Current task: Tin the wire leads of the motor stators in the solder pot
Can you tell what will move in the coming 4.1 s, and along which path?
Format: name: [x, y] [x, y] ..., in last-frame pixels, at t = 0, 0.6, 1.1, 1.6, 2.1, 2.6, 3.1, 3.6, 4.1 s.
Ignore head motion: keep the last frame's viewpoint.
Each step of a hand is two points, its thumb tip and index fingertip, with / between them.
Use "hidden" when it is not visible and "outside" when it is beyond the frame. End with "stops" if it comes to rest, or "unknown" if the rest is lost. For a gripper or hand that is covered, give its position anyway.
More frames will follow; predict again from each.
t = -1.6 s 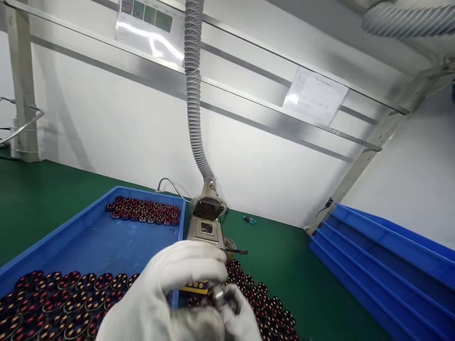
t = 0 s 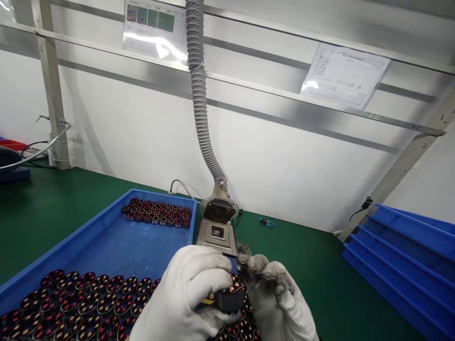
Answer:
motor stator with copper-gold windings: [230, 294] [229, 295] [239, 334] [225, 292] [222, 284] [218, 280] [220, 272] [218, 280] [219, 278]
left hand: [238, 296]/[237, 286] [228, 293]/[235, 290] [221, 326]/[231, 311] [235, 297]/[227, 284] [222, 284]/[236, 268] [221, 288]/[235, 269] [207, 277]/[216, 268] [212, 304]/[226, 263] [197, 264]/[204, 253]
right hand: [271, 284]/[253, 278] [271, 270]/[269, 271] [259, 320]/[249, 322] [271, 272]/[274, 280] [230, 279]/[220, 254] [220, 275]/[215, 255] [215, 275]/[214, 254] [226, 272]/[218, 258] [227, 273]/[217, 259]

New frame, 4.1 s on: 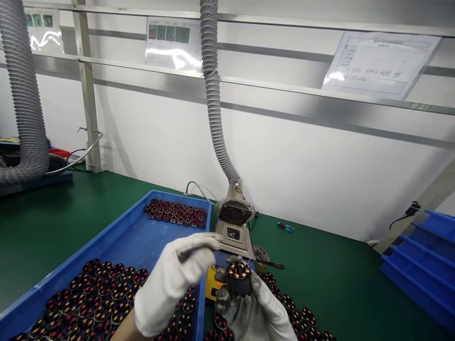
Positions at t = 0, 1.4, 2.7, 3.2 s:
motor stator with copper-gold windings: [239, 278] [236, 283] [233, 285] [225, 287]
left hand: [217, 263]/[224, 252] [219, 282]/[236, 286] [227, 270]/[228, 244] [230, 262]/[234, 256]
right hand: [247, 275]/[236, 260] [245, 282]/[234, 260] [230, 283]/[237, 290] [220, 286]/[228, 293]

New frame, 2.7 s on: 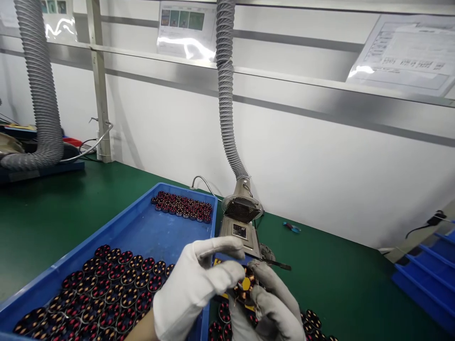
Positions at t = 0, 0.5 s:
left hand: [240, 269]/[241, 242] [243, 261]/[247, 255]
right hand: [241, 281]/[249, 291] [230, 284]/[240, 292]

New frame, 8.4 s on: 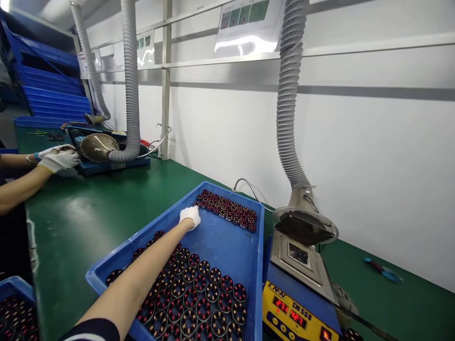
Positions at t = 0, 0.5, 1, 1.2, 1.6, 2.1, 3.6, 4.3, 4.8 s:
left hand: [201, 218]/[198, 212] [202, 220]/[201, 211] [219, 272]/[224, 258] [238, 339]/outside outside unknown

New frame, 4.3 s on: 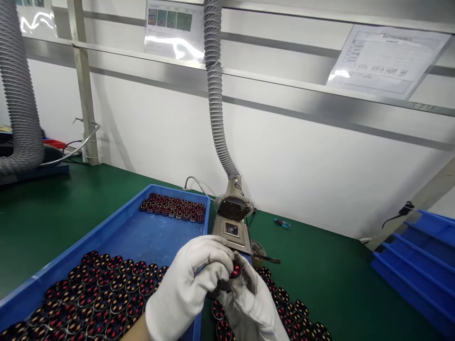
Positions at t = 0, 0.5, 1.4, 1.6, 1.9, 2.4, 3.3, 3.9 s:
motor stator with red windings: [232, 271] [236, 275] [233, 277] [229, 281] [233, 279] [233, 273] [231, 279] [224, 279]
left hand: [221, 259]/[230, 267] [239, 290]/[245, 264] [235, 272]/[241, 264] [214, 251]/[219, 252] [218, 281]/[226, 277] [213, 279]/[231, 277] [221, 268]/[222, 254] [209, 243]/[207, 226]
right hand: [228, 276]/[228, 255] [248, 272]/[241, 263] [244, 276]/[228, 260] [246, 282]/[226, 261] [244, 286]/[232, 256] [239, 274]/[232, 255] [228, 284]/[236, 287] [221, 286]/[229, 286]

